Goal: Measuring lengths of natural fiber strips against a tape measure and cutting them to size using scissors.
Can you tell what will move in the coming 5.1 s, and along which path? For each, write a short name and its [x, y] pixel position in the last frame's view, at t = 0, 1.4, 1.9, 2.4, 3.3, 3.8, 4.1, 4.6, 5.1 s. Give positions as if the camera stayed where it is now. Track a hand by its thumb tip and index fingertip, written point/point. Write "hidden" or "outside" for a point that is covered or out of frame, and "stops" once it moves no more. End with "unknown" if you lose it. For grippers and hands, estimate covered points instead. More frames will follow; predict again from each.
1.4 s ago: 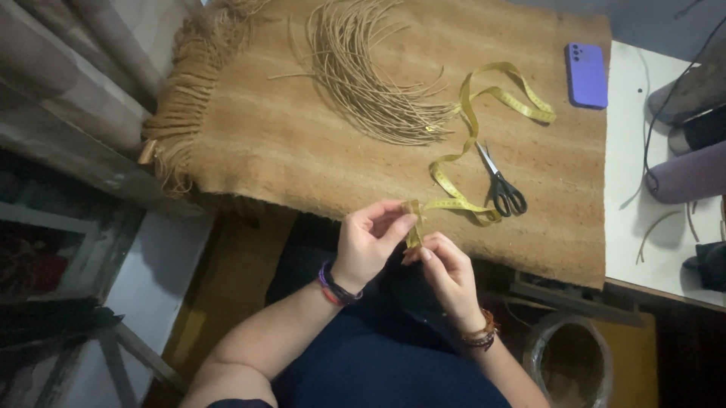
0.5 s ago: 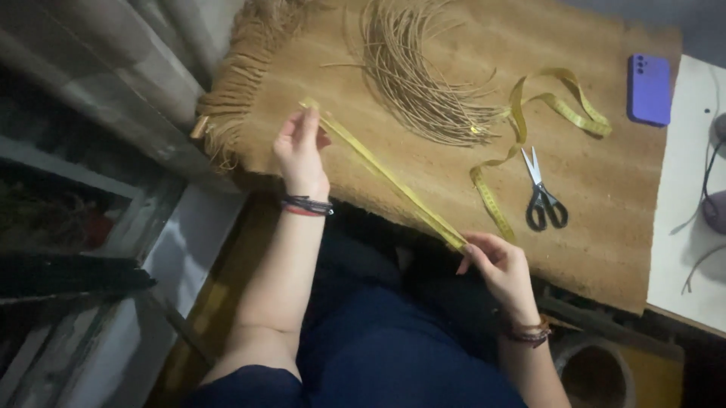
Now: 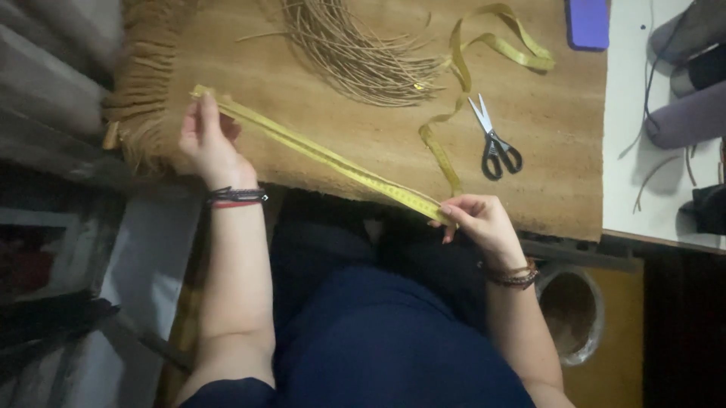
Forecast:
yellow tape measure: [440, 159] [442, 164] [439, 154] [461, 155] stops
black-handled scissors: [491, 138] [491, 138] [491, 138] [494, 133] [448, 260] [420, 241] [431, 238] [496, 229] [589, 181]
tan fiber strands: [335, 155] [337, 160] [401, 173] [354, 195] [322, 221] [333, 238] [351, 228] [366, 222] [532, 273]
left hand: [209, 94]/[207, 103] [199, 109]/[199, 113] [355, 121]/[332, 93] [449, 165]/[446, 165] [398, 203]/[405, 206] [413, 230]/[413, 231] [430, 228]/[423, 245] [451, 208]/[445, 223] [545, 262]/[540, 277]
right hand: [441, 208]/[435, 207] [461, 209]/[449, 203] [466, 176]/[454, 168] [490, 158]/[492, 142] [457, 313]/[432, 277] [401, 270]/[405, 248] [416, 268]/[415, 255] [469, 234]/[477, 230] [599, 214]/[612, 195]

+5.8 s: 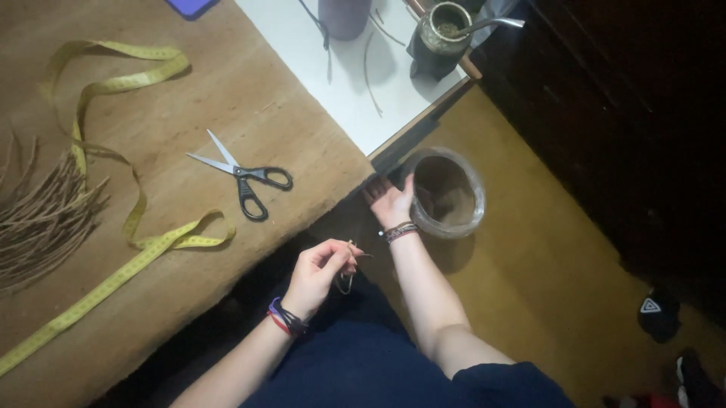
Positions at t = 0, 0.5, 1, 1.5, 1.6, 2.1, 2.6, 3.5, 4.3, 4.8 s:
black-handled scissors: [242, 173] [242, 173] [242, 173] [242, 173] [242, 173] [242, 173] [242, 173] [270, 163] [197, 375] outside
tan fiber strands: [346, 272] [289, 270] [240, 373] outside outside outside outside [155, 374] outside outside
left hand: [348, 250]/[354, 265] [282, 253]/[298, 254] [230, 348]/[232, 344] outside outside outside outside [161, 365]/[182, 364] outside outside
right hand: [416, 170]/[380, 171] [300, 285]/[289, 274] [243, 367]/[244, 378] outside outside [225, 342]/[228, 349] [213, 369]/[234, 363] [285, 186]/[292, 165] outside/[206, 371] outside

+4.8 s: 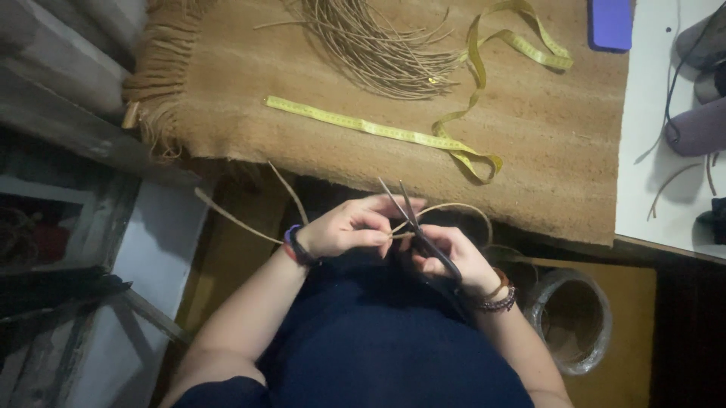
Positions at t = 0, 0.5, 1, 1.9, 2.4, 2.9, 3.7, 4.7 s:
black-handled scissors: [417, 232] [465, 151] [439, 145] [439, 145] [439, 145] [439, 145] [455, 139] [429, 216]
tan fiber strands: [374, 235] [374, 217] [380, 199] [399, 190] [330, 165] [354, 225] [345, 205] [365, 220]
left hand: [391, 239]/[385, 255] [389, 219]/[392, 235] [395, 204]/[402, 220] [396, 162]/[409, 167] [218, 86]/[221, 81] [411, 243]/[434, 188] [386, 183]/[390, 197] [402, 216]/[401, 235]
right hand: [412, 273]/[407, 258] [458, 185]/[479, 142] [441, 196]/[424, 220] [404, 199]/[391, 217] [408, 225]/[401, 240] [407, 230]/[415, 231] [459, 165]/[474, 150] [411, 249]/[416, 233]

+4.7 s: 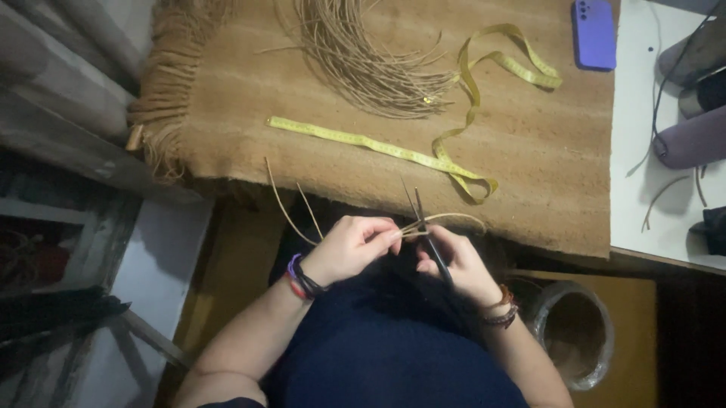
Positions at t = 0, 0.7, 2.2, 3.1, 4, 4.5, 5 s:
black-handled scissors: [425, 233] [453, 215] [440, 158] [440, 158] [441, 156] [454, 152] [434, 241]
tan fiber strands: [363, 238] [364, 230] [389, 214] [333, 176] [357, 234] [330, 216] [335, 218]
left hand: [399, 234]/[398, 253] [397, 229]/[397, 246] [406, 191]/[418, 196] [243, 111]/[250, 104] [405, 220]/[401, 228] [376, 194]/[379, 201] [379, 196]/[383, 199]
right hand: [409, 266]/[414, 250] [432, 228]/[447, 205] [409, 221]/[400, 229] [412, 241]/[410, 261] [459, 174]/[465, 146] [469, 177]/[477, 154] [430, 264]/[414, 257]

